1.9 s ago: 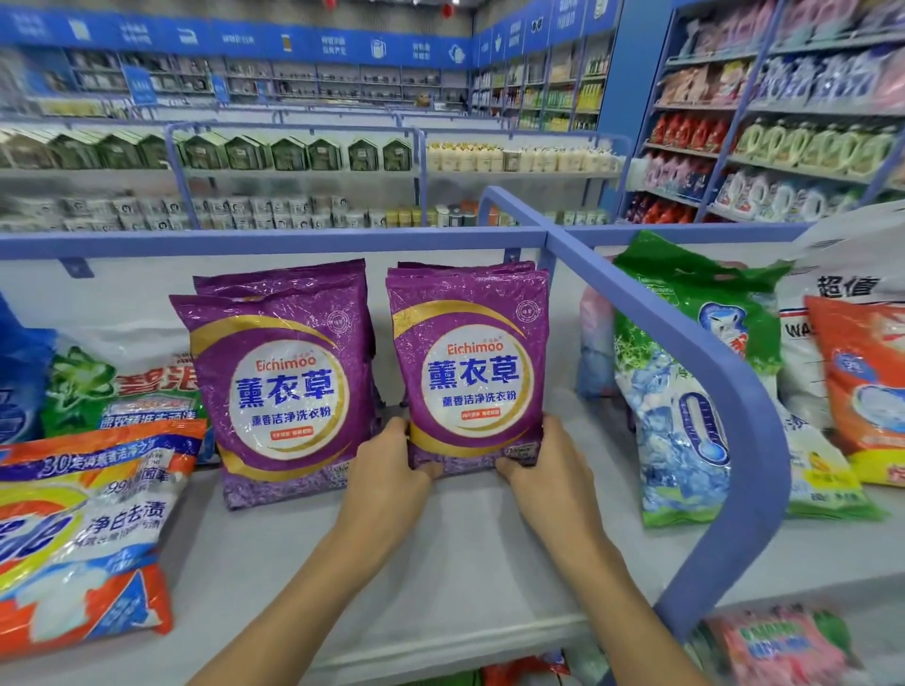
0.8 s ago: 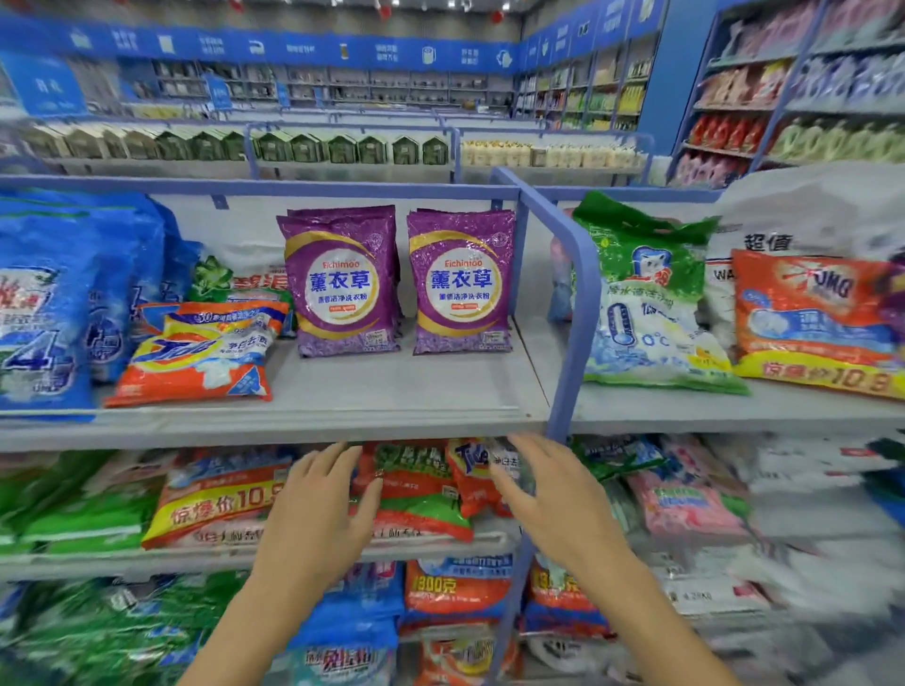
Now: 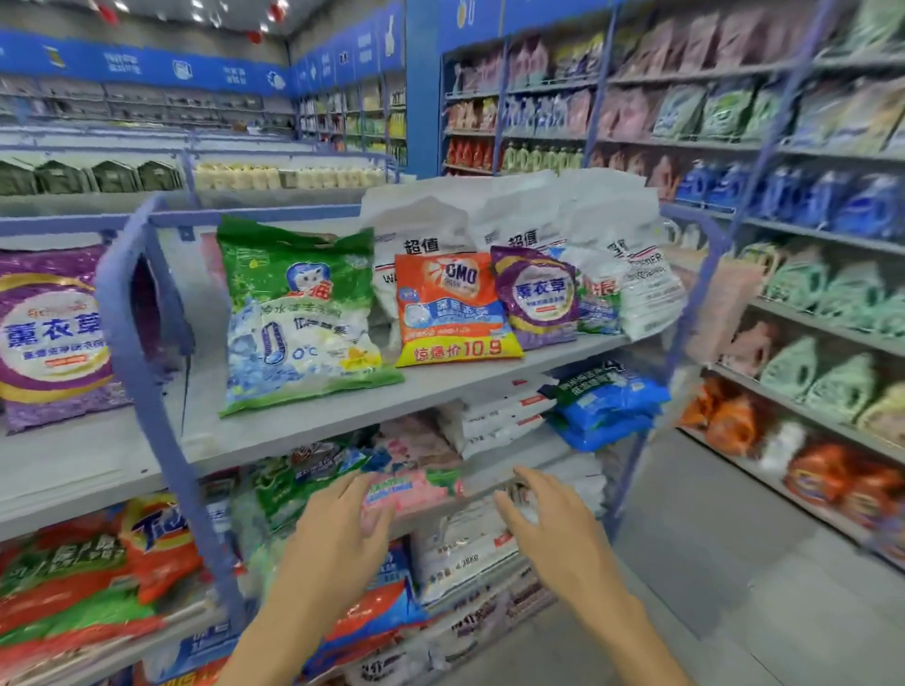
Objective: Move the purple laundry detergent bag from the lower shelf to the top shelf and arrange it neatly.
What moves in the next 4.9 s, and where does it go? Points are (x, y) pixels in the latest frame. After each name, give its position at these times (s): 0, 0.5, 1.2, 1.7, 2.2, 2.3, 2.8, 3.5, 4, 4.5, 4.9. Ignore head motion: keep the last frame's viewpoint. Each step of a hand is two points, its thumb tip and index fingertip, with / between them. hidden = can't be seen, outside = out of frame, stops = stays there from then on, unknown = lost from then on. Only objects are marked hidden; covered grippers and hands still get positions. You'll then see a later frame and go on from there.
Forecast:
purple detergent bag: (537, 296) (537, 296) (537, 296) (547, 294) (573, 286) (575, 287) (571, 283) (490, 359) (261, 552) outside outside
left hand: (390, 503)/(375, 467) (532, 421)/(510, 399) (547, 300)/(521, 281) (536, 290)/(510, 284) (548, 278)/(540, 275) (552, 276)/(539, 272) (574, 318)/(553, 316) (469, 393)/(478, 394) (126, 605)/(205, 562) outside outside
right hand: (500, 488)/(514, 461) (609, 422)/(613, 403) (584, 327)/(589, 315) (565, 324)/(570, 318) (581, 319)/(577, 313) (584, 316)/(579, 312) (582, 304)/(573, 298) (478, 350)/(454, 347) (243, 460)/(217, 465) outside outside

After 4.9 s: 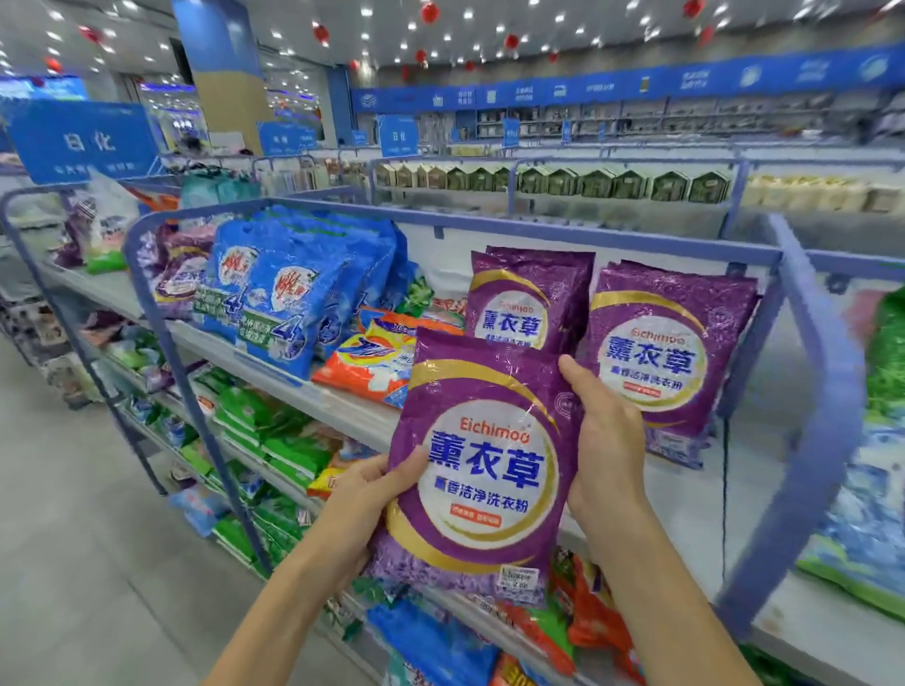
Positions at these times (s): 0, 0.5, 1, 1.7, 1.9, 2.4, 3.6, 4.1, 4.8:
purple detergent bag: (481, 467) (489, 340) (493, 334) (498, 338) (503, 337) (501, 332) (490, 341) stops
left hand: (427, 463)/(451, 466) (447, 327)/(467, 331) (470, 288)/(478, 297) (462, 399)/(465, 352) (466, 390)/(474, 347) (462, 390)/(468, 349) outside/(476, 651) outside outside/(148, 630)
right hand: (554, 359)/(543, 360) (573, 252)/(556, 278) (529, 313)/(555, 316) (496, 418)/(527, 391) (501, 417)/(532, 394) (500, 409)/(524, 393) outside outside outside/(317, 636)

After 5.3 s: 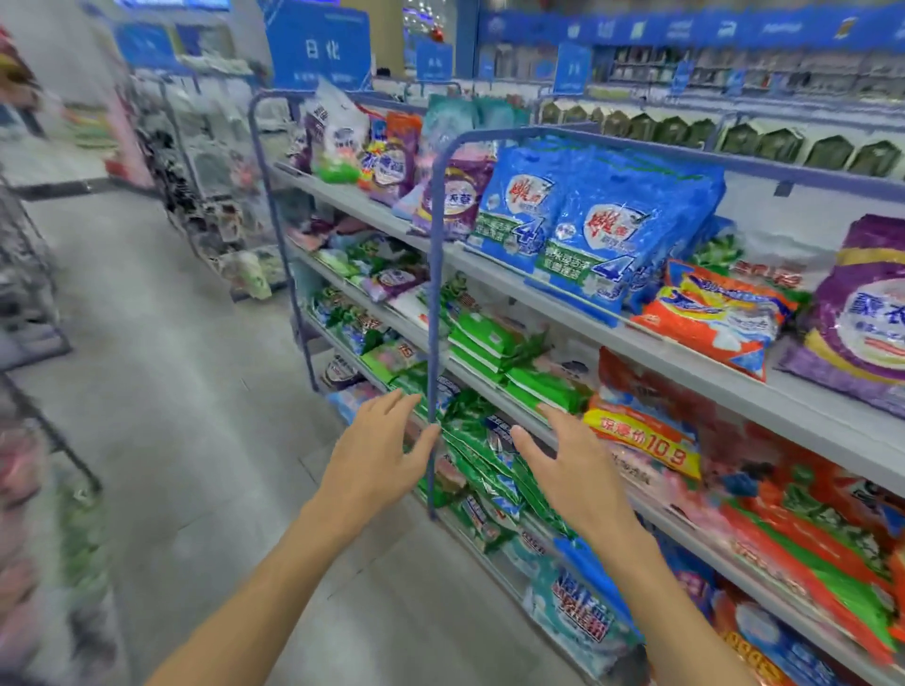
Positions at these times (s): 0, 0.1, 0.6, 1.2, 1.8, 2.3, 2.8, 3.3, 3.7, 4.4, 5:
purple detergent bag: (455, 195) (455, 195) (455, 195) (455, 195) (446, 198) (436, 182) (399, 175) (429, 211) (506, 278) (827, 385) outside
left hand: (436, 426)/(416, 396) (398, 405)/(381, 380) (338, 303)/(331, 287) (380, 217)/(379, 209) (437, 210)/(433, 215) (420, 187)/(405, 190) (378, 193)/(397, 190) (399, 237)/(428, 233) (501, 275)/(507, 296) (835, 334)/(850, 355) outside
right hand: (514, 426)/(539, 396) (474, 397)/(500, 372) (387, 294)/(408, 284) (389, 217)/(417, 208) (412, 208)/(441, 200) (419, 194)/(446, 194) (392, 192)/(405, 188) (429, 229)/(438, 233) (511, 307)/(524, 298) outside/(887, 411) outside

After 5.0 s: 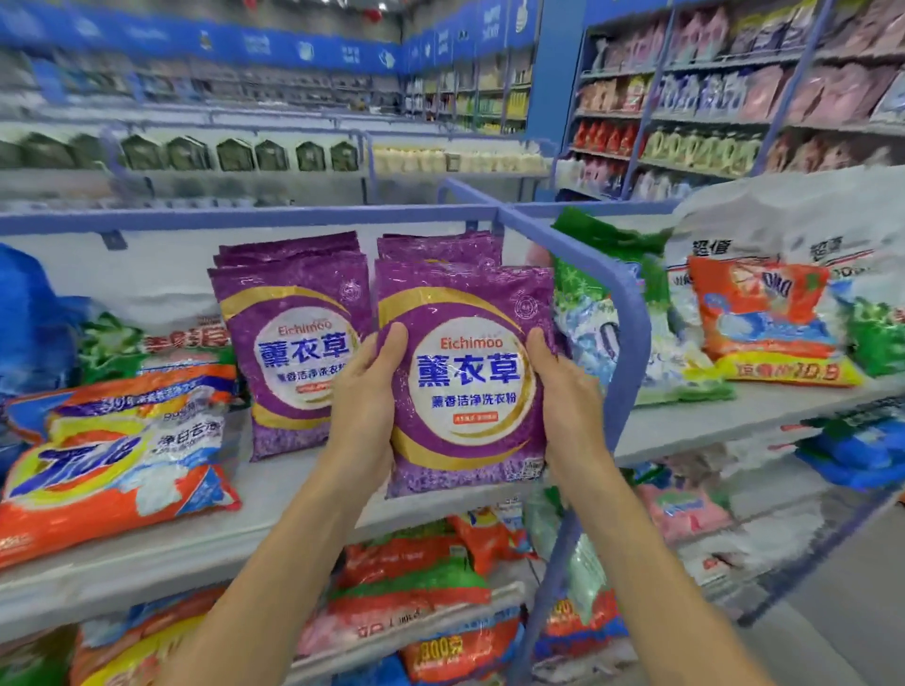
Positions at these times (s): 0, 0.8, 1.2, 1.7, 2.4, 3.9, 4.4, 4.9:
purple detergent bag: (467, 376) (458, 335) stops
left hand: (408, 328)/(401, 327) (449, 416)/(424, 370) (439, 406)/(424, 384) (444, 404)/(427, 374) outside unknown
right hand: (527, 333)/(503, 351) (467, 400)/(494, 357) (483, 398)/(494, 346) (485, 404)/(506, 356) outside/(218, 581) unknown

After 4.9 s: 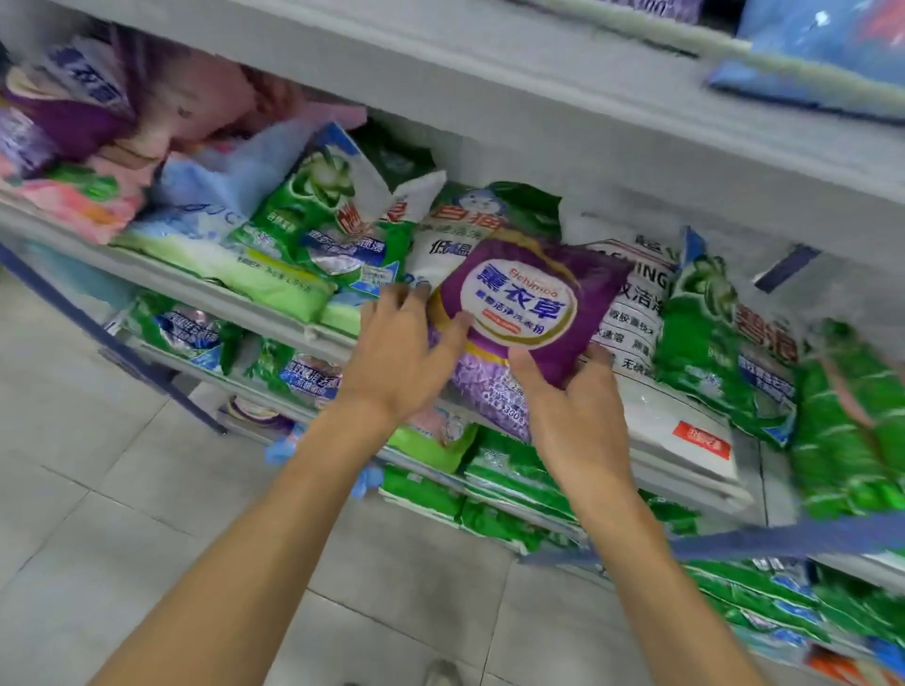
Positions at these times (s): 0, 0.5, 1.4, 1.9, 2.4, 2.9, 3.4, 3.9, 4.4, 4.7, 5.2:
purple detergent bag: (518, 318) (505, 342) hidden hidden hidden hidden hidden hidden hidden hidden hidden
left hand: (466, 316)/(429, 300) (500, 339)/(476, 343) unknown
right hand: (511, 342)/(550, 335) (510, 395)/(541, 349) unknown

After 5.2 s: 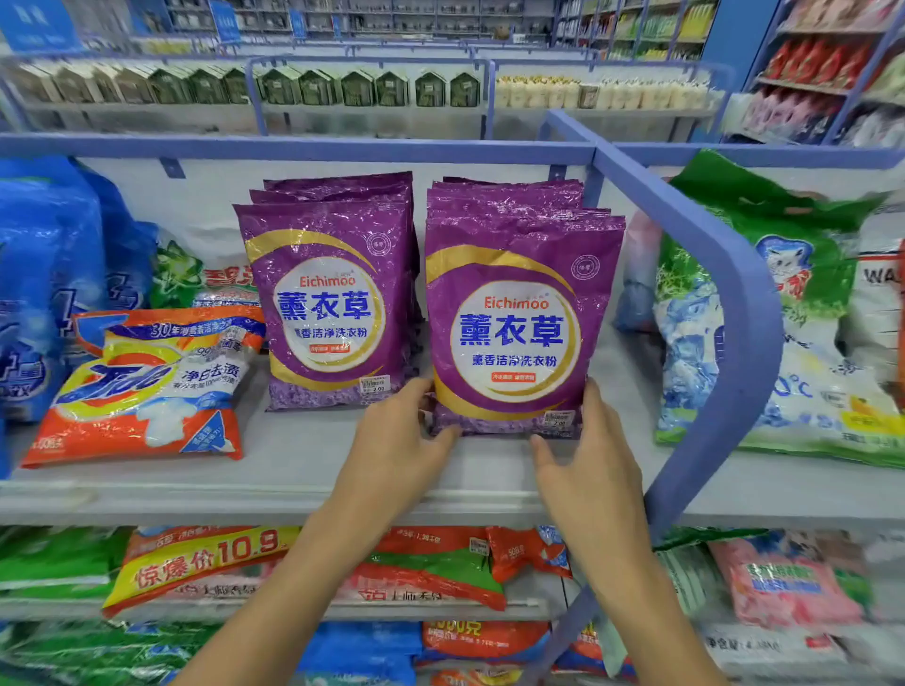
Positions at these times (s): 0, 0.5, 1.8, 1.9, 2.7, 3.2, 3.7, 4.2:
purple detergent bag: (516, 325) (480, 358) hidden hidden hidden hidden hidden hidden
left hand: (458, 426)/(447, 392) (198, 583)/(184, 497) outside outside outside outside outside outside
right hand: (536, 431)/(577, 370) (310, 560)/(363, 483) outside outside outside outside outside outside

